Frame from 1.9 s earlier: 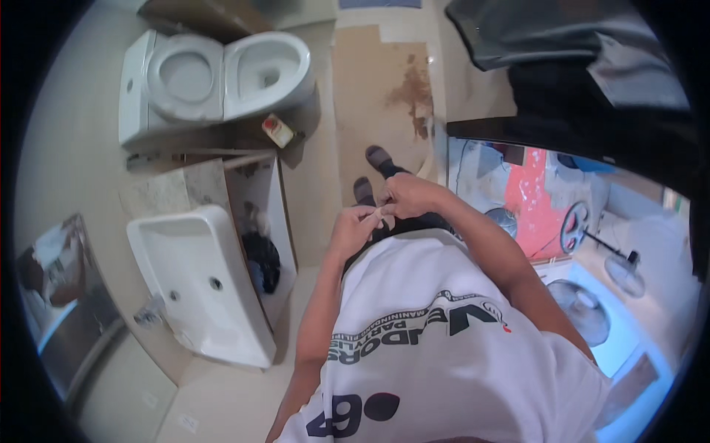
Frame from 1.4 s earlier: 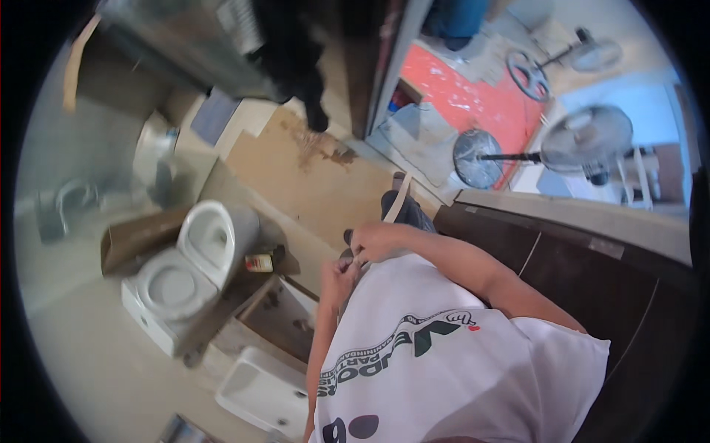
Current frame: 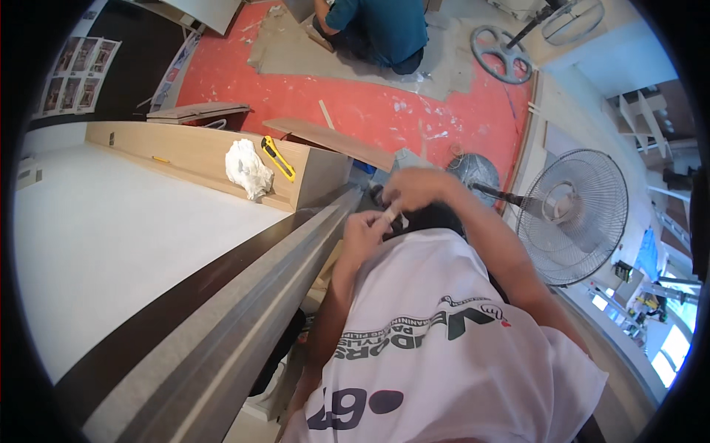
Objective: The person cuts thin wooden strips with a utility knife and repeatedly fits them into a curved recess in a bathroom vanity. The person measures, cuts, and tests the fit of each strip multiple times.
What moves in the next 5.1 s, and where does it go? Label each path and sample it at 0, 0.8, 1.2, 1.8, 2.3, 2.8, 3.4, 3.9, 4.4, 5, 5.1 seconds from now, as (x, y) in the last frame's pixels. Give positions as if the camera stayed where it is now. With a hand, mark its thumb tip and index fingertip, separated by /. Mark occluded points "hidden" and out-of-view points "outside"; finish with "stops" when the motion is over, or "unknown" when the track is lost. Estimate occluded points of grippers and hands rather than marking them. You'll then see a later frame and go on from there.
yellow utility knife: (278, 159) (289, 173) (415, 65) (469, 123) (482, 111) (519, 112) (539, 105) (464, 116) (392, 136) (360, 131) (363, 130)
thin wooden strip: (386, 217) (396, 160) (381, 156) (366, 137) (428, 81) (476, 44) (505, 44) (496, 60) (467, 76) (469, 96) (468, 93)
left hand: (388, 218)/(390, 227) (395, 164)/(403, 171) (377, 176)/(383, 184) (364, 142)/(366, 152) (416, 86)/(415, 96) (468, 40)/(463, 46) (495, 30)/(490, 31) (499, 45)/(493, 39) (476, 61)/(471, 55) (480, 85)/(477, 76) (479, 83)/(477, 74)
right hand: (396, 207)/(395, 200) (294, 181)/(288, 179) (424, 78)/(417, 72) (466, 136)/(466, 133) (479, 119)/(481, 121) (510, 116)/(511, 119) (526, 109)/(525, 110) (452, 106)/(454, 115) (383, 124)/(384, 135) (359, 117)/(356, 122) (358, 118)/(356, 121)

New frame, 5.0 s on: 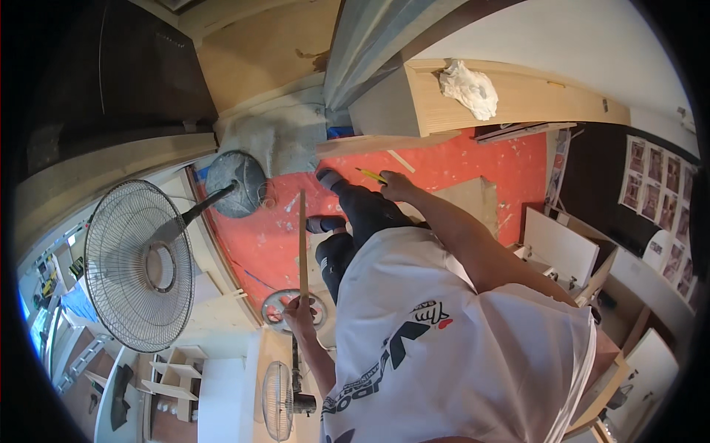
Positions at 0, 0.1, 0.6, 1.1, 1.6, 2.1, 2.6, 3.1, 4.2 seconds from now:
yellow utility knife: (375, 176) (372, 179) (360, 143) (364, 180) (356, 175) (331, 125) (275, 8) (327, 8) (328, 27)
plywood board: (383, 144) (383, 144) (383, 144) (371, 170) (359, 174) (282, 115) (261, 20) (292, 30) (298, 35)
thin wooden strip: (304, 277) (306, 278) (321, 285) (317, 278) (308, 270) (275, 239) (201, 157) (170, 48) outside
left hand: (304, 295)/(311, 300) (305, 295)/(312, 301) (322, 313)/(328, 317) (318, 304)/(323, 309) (309, 299)/(313, 301) (280, 263)/(286, 265) (202, 178)/(211, 181) (166, 59)/(172, 61) outside
right hand: (383, 188)/(382, 182) (383, 186)/(383, 182) (370, 147)/(365, 133) (374, 182)/(371, 178) (370, 181)/(367, 176) (319, 135)/(330, 121) (255, 21)/(269, 18) (304, 6)/(309, 13) (328, 21)/(330, 25)

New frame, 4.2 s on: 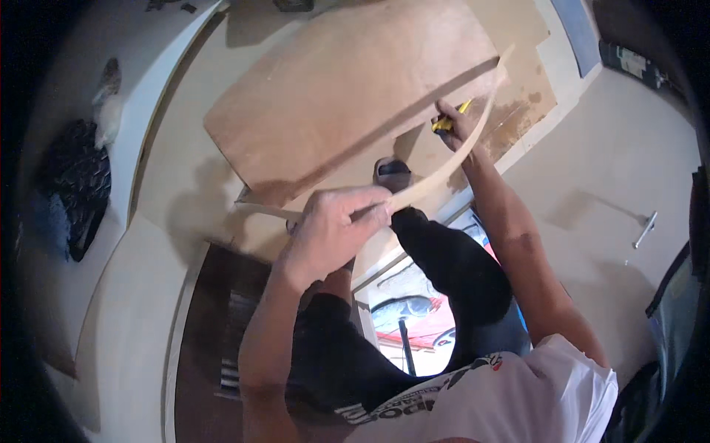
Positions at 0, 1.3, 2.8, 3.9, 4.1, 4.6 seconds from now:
yellow utility knife: (447, 120) (360, 105) (365, 99) (353, 103) stops
plywood board: (349, 100) (339, 76) stops
thin wooden strip: (399, 202) (349, 94) (344, 102) (348, 98) stops
left hand: (383, 213)/(378, 203) (341, 100)/(334, 102) (341, 90)/(340, 94) (338, 100)/(339, 104) stops
right hand: (440, 104)/(442, 108) (363, 114)/(367, 111) (372, 107)/(369, 100) (365, 112)/(363, 110) stops

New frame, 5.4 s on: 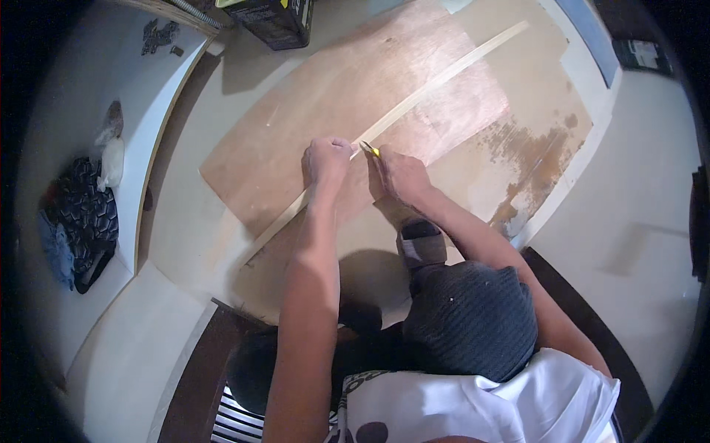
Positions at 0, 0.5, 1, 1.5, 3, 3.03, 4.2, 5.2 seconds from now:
yellow utility knife: (375, 152) (368, 153) (366, 153) (366, 154) (384, 184) stops
thin wooden strip: (359, 144) (360, 144) (360, 144) (360, 145) (360, 253) (360, 254) (304, 156) (324, 133)
left hand: (349, 146)/(346, 150) (353, 146)/(348, 150) (351, 149)/(347, 150) (346, 149)/(345, 151) (339, 273)/(354, 259) (339, 277)/(354, 260) (297, 172)/(292, 171) (325, 167)/(313, 120)
right hand: (380, 162)/(386, 160) (380, 164)/(381, 159) (379, 164)/(378, 159) (378, 169)/(377, 164) (381, 242)/(375, 231) (379, 243)/(374, 233) (328, 168)/(336, 161) (345, 178)/(319, 147)

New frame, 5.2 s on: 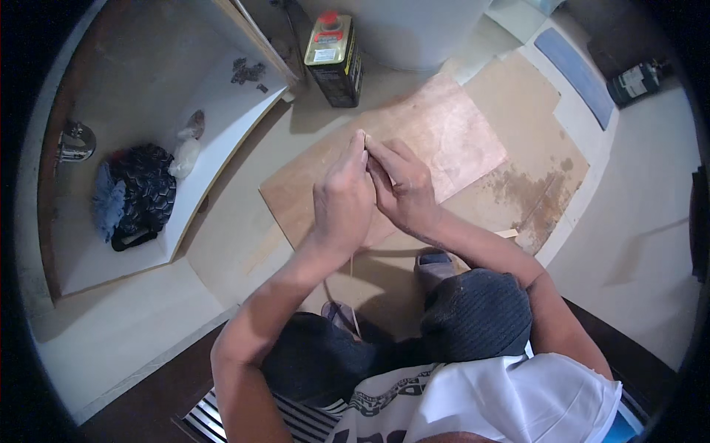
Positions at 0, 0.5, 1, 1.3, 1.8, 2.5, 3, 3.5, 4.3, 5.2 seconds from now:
yellow utility knife: (405, 219) (405, 219) (405, 219) (405, 219) (407, 215) (389, 197) (389, 196) (387, 196) (386, 197) (413, 215)
thin wooden strip: (366, 137) (378, 189) (388, 174) (373, 195) (373, 196) (379, 194) (380, 194) (380, 193) (382, 192) (372, 183)
left hand: (364, 156)/(361, 131) (367, 192)/(378, 193) (382, 177)/(391, 177) (366, 197)/(368, 200) (368, 197)/(366, 200) (375, 198)/(366, 202) (377, 197)/(367, 202) (376, 197)/(367, 201) (377, 193)/(372, 199) (365, 189)/(365, 188)
right hand: (375, 167)/(363, 142) (394, 180)/(396, 179) (389, 168)/(389, 166) (405, 201)/(409, 196) (407, 219)/(409, 216) (400, 204)/(396, 199) (399, 202)/(397, 197) (396, 203)/(395, 198) (397, 206)/(396, 202) (399, 182)/(400, 174)

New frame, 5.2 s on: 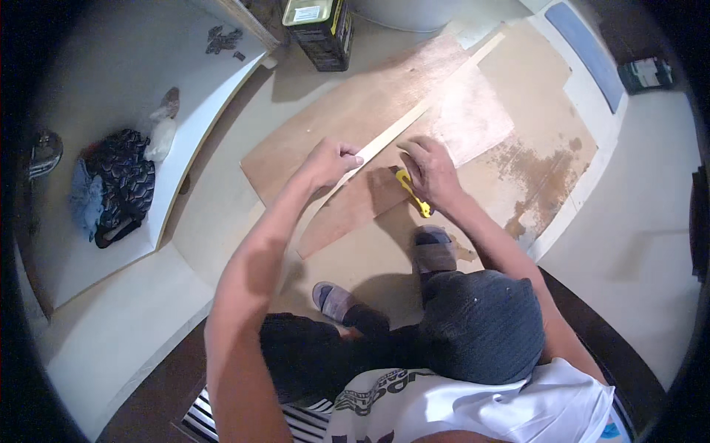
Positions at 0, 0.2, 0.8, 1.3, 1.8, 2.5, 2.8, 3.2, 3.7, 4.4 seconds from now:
thin wooden strip: (366, 155) (365, 171) (347, 181) (340, 195) (302, 172) (214, 244) (199, 219) (183, 25) outside outside
thin wooden strip offcut: hidden hidden hidden hidden hidden (447, 75) (431, 88) (408, 85) stops
left hand: (358, 162)/(358, 161) (350, 180)/(353, 179) (348, 185)/(341, 197) (335, 197)/(336, 194) (299, 176)/(313, 172) (183, 170)/(195, 161) (136, 147)/(146, 130) unknown
right hand: (397, 156)/(398, 146) (379, 161)/(372, 154) (358, 185)/(365, 174) (346, 200)/(349, 187) (302, 177)/(313, 175) (301, 131)/(311, 126) (277, 212)/(267, 186) (279, 108)/(285, 115) (298, 73)/(293, 76) (266, 57)/(270, 57)

